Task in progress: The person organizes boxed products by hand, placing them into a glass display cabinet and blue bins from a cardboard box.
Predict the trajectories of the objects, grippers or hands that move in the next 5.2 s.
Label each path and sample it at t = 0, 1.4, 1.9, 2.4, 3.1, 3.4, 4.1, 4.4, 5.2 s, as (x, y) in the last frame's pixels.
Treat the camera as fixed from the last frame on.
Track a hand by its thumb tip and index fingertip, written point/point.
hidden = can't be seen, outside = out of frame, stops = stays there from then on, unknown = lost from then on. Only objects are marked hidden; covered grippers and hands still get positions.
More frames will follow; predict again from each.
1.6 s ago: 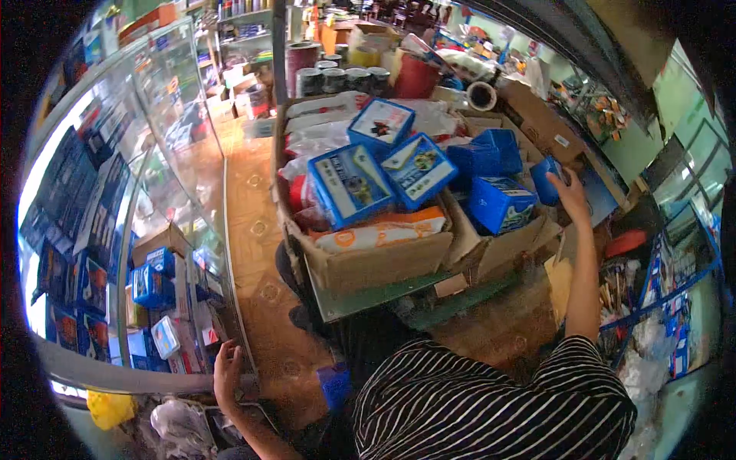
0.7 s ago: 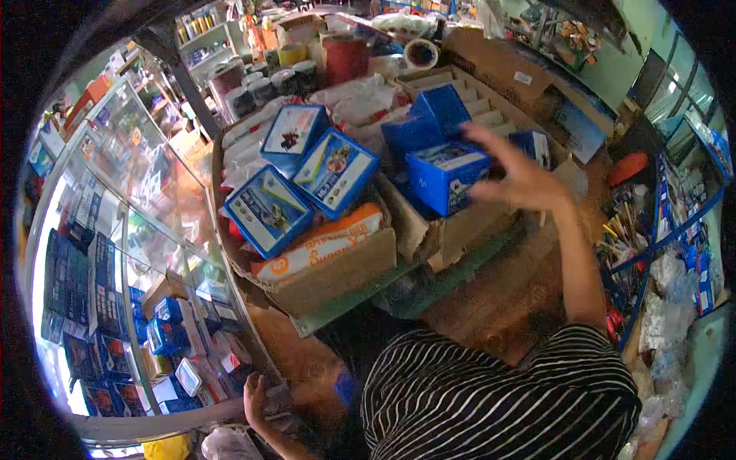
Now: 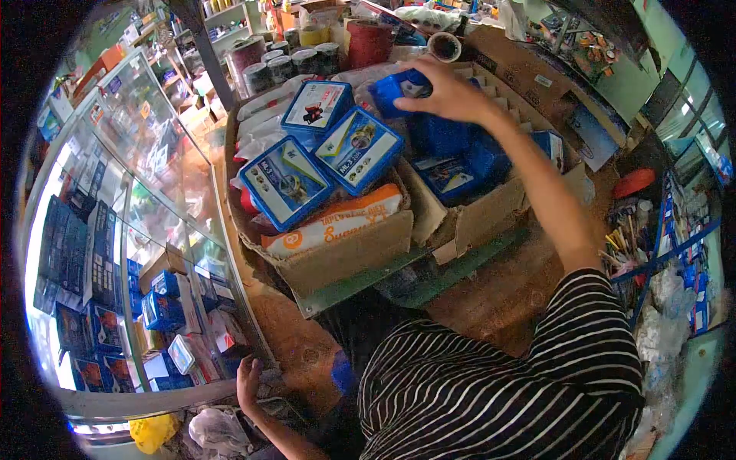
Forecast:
blue box with white picture lid: (400, 92) (195, 364) (108, 289) (78, 312) hidden hidden hidden hidden hidden
blue plastic product box: hidden hidden hidden hidden hidden hidden (439, 110) (468, 96) hidden
left hand: (257, 361)/(254, 357) (171, 397)/(176, 357) (165, 358)/(151, 350) (180, 362)/(166, 360) (186, 374)/(166, 371) (178, 383)/(160, 376) (198, 360)/(189, 352) (201, 366)/(192, 359) (197, 382)/(195, 378)
right hand: (402, 100)/(405, 61) (204, 384)/(166, 335) (106, 315)/(108, 281) unknown

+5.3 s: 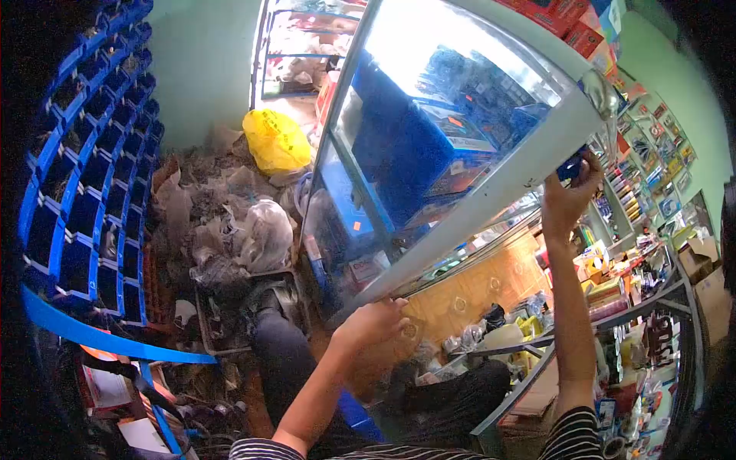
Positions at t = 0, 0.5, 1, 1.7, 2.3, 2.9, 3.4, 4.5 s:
blue plastic product box: (552, 144) (440, 44) (428, 62) hidden hidden hidden hidden hidden
blue box with yellow-green label: (583, 450) (583, 450) (583, 450) (583, 450) (596, 456) (522, 126) (422, 67) (441, 74)
left hand: (404, 320)/(400, 304) (399, 329)/(396, 318) (397, 324)/(390, 317) (410, 334)/(404, 321) (397, 332)/(395, 318) (389, 335)/(387, 328) (383, 331)/(387, 319) (396, 331)/(392, 319)
right hand: (545, 154)/(579, 148) (441, 83)/(451, 59) (446, 82)/(449, 59) (603, 422)/(603, 414) outside/(617, 446) (530, 145)/(539, 137) (453, 95)/(446, 66) (460, 93)/(460, 76)

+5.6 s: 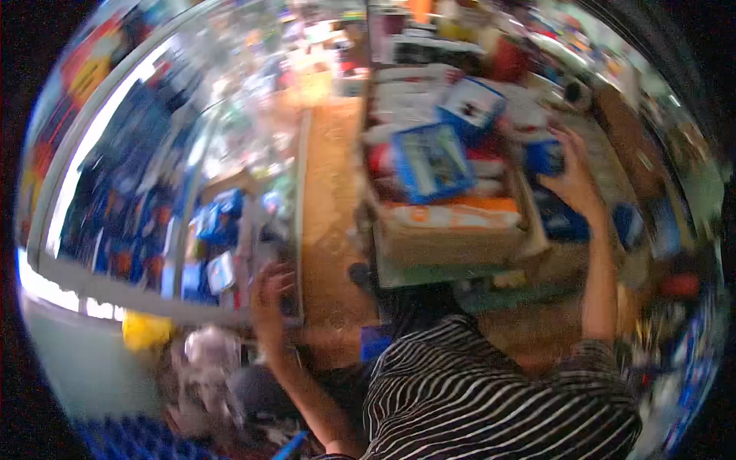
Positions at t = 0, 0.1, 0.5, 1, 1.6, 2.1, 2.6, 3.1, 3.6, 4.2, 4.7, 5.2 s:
blue plastic product box: (544, 159) (555, 155) (270, 336) (253, 293) (265, 293) (123, 207) (90, 203) (81, 210) hidden hidden hidden hidden
blue box with dark green label: (432, 163) (432, 163) (432, 163) (432, 163) (432, 163) (432, 163) (432, 163) (432, 163) (432, 163) (414, 141) (105, 177) (79, 217)
left hand: (275, 275)/(276, 262) (301, 292)/(304, 279) (233, 329)/(244, 292) (235, 316)/(236, 305) (252, 302)/(256, 295) (238, 298)/(239, 285) (244, 300)/(238, 289) (244, 311)/(237, 302) (256, 303)/(254, 295) (283, 298)/(278, 292) (295, 293)/(292, 291) (272, 291)/(267, 291)
right hand: (544, 176)/(554, 128) (550, 168)/(569, 127) (315, 370)/(262, 298) (265, 329)/(258, 265) (274, 313)/(270, 266) (121, 214)/(139, 176) (91, 211)/(81, 182) (95, 212)/(84, 190) (183, 214)/(179, 201) (423, 180)/(391, 100) (91, 174)/(102, 169) (76, 212)/(67, 206)

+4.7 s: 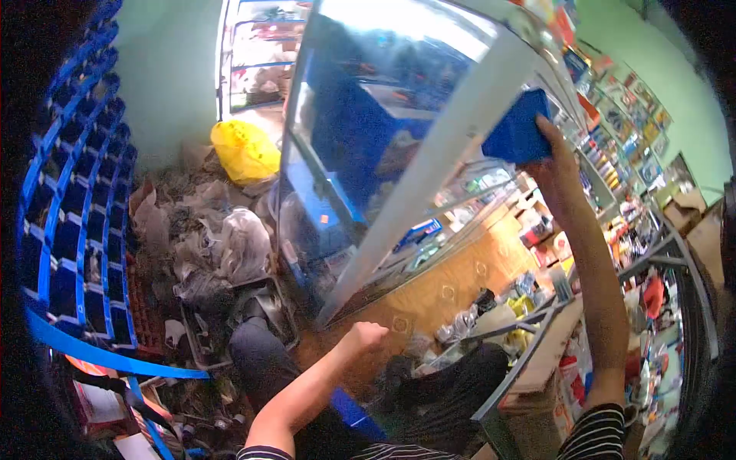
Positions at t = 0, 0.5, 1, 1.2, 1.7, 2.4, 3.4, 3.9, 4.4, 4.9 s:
blue box with dark green label: (517, 129) (416, 61) (422, 68) hidden hidden hidden hidden hidden hidden hidden
blue box with white and red label: hidden hidden hidden hidden (603, 386) (613, 366) (419, 65) (435, 81) (431, 81) (404, 59)
left hand: (384, 340)/(381, 334) (377, 318)/(370, 310) (371, 320)/(363, 312) (359, 322)/(366, 311) (392, 339)/(389, 328) (376, 344)/(373, 333) (377, 325)/(368, 320) stops
right hand: (542, 123)/(523, 123) (426, 58)/(426, 41) (438, 73)/(441, 50) (448, 87)/(457, 60) (588, 413)/(608, 386) (617, 377)/(632, 362) (412, 68)/(444, 53) (442, 98)/(454, 57) (436, 100)/(446, 59) (375, 76)/(389, 41)

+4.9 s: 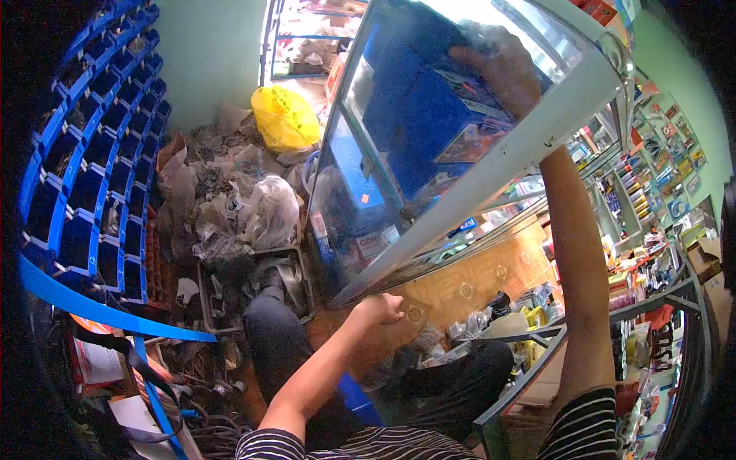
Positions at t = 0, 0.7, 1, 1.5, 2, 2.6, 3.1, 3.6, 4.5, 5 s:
dark blue product box: hidden hidden hidden outside outside (596, 201) (515, 128) hidden hidden hidden
left hand: (402, 315)/(395, 308) (406, 316)/(401, 304) (408, 332)/(406, 320) (394, 330)/(389, 322) (391, 332)/(386, 327) (399, 323)/(393, 313) (396, 313)/(390, 302) (408, 315)/(405, 303) (397, 323)/(394, 315) (406, 332)/(403, 320)
right hand: (451, 62)/(467, 31) (607, 348)/(614, 328) (573, 450)/(596, 439) outside outside (585, 246)/(634, 194) (507, 135)/(540, 92) (445, 116)/(494, 78) outside outside

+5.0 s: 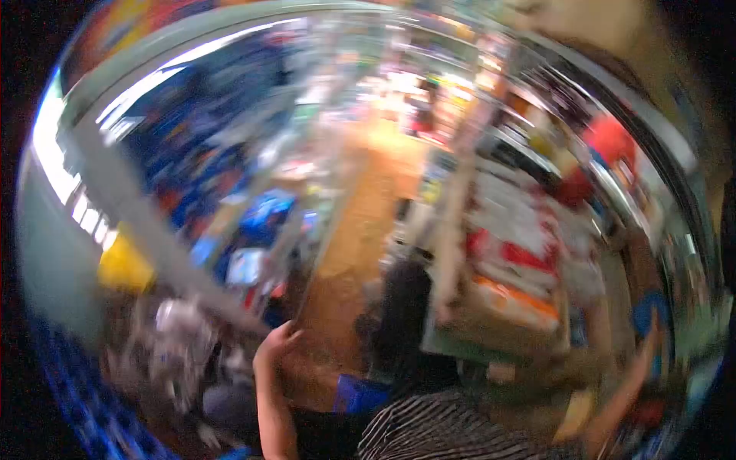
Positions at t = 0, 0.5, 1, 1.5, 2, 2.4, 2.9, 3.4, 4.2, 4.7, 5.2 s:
small blue box with white label: (650, 315) (259, 152) (195, 146) (190, 149) hidden hidden hidden hidden (187, 159) stops
blue box with printed label: (577, 321) (577, 321) (577, 321) (577, 321) (577, 321) (577, 321) (570, 315) (601, 284) (209, 106) (184, 117) (171, 128)
left hand: (304, 333)/(299, 324) (295, 323)/(289, 317) (295, 321)/(288, 314) (298, 322)/(291, 315) (312, 326)/(309, 323) (313, 330)/(317, 329) (304, 336)/(304, 337) (300, 340)/(296, 337) (287, 326)/(282, 319) (296, 324)/(288, 315) (301, 320)/(294, 316)
right hand: (644, 307)/(653, 300) (243, 162)/(265, 94) (184, 155)/(204, 104) (198, 154)/(215, 111) (403, 378)/(390, 371) (573, 323)/(593, 299) (565, 336)/(575, 298) (597, 297)/(614, 279) (193, 132)/(222, 90) (193, 130)/(197, 115) (179, 131)/(186, 120)

